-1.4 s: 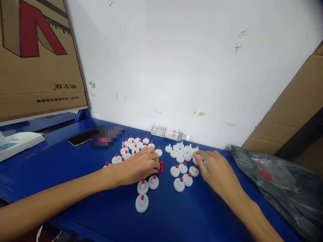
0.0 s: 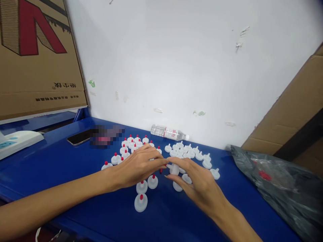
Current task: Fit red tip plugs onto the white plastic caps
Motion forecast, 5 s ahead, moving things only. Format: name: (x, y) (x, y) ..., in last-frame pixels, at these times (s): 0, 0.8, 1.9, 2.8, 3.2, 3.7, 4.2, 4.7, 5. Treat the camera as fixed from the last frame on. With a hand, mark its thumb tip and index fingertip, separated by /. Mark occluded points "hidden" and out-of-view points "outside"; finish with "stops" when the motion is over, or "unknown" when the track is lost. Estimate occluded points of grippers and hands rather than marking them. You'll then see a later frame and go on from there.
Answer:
white plastic cap: (174, 169) (171, 170) hidden (193, 163) stops
small red tip plug: hidden (164, 167) hidden (194, 157) (194, 157) (194, 157) hidden hidden hidden
left hand: (162, 165)/(168, 165) (161, 164)/(159, 174) (156, 165)/(155, 167) (149, 173)/(151, 171) (150, 170)/(150, 173) (151, 169)/(148, 173) (150, 169)/(149, 172) (150, 165)/(157, 167) (151, 159)/(162, 159)
right hand: (171, 176)/(168, 159) (170, 175)/(173, 180) (194, 157)/(191, 161) (204, 155)/(199, 155) (200, 157)/(196, 156) (200, 154)/(201, 164) (198, 155)/(196, 165) (197, 156)/(198, 162) (197, 155)/(200, 154)

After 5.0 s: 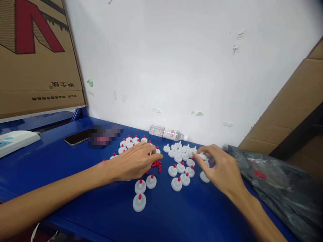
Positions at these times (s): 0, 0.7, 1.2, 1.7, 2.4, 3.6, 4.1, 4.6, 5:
white plastic cap: (201, 157) (180, 157) (175, 165) (175, 165) (172, 170) (173, 167) (177, 164) (166, 177) (166, 177)
left hand: (150, 159)/(160, 159) (153, 160)/(168, 161) (153, 163)/(170, 162) (156, 166)/(171, 163) (151, 163)/(167, 168) (156, 159)/(164, 161) (144, 176)/(148, 177) (144, 179)/(146, 181) (146, 169)/(147, 172)
right hand: (195, 155)/(198, 154) (181, 163)/(178, 150) (174, 170)/(171, 155) (175, 171)/(171, 154) (180, 173)/(166, 163) (173, 171)/(171, 160) (179, 166)/(171, 161) (167, 179)/(162, 177) (195, 154)/(192, 155)

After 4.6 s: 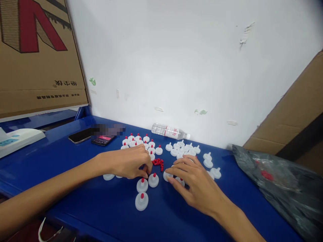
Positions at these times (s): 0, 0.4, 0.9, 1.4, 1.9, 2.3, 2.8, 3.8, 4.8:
white plastic cap: hidden hidden (207, 163) (202, 168) (202, 168) (206, 155) (184, 157) (178, 166) (175, 170)
left hand: (146, 177)/(148, 179) (148, 168)/(149, 170) (156, 162)/(159, 166) (161, 161)/(161, 163) (160, 161)/(163, 161) (160, 160)/(163, 159) (159, 160)/(168, 157) (158, 162)/(171, 167) (165, 166)/(170, 165)
right hand: (169, 178)/(164, 175) (198, 153)/(195, 154) (210, 156)/(214, 165) (202, 163)/(202, 169) (202, 168)/(200, 166) (204, 155)/(205, 152) (185, 162)/(183, 150) (178, 169)/(175, 156) (174, 174)/(172, 160)

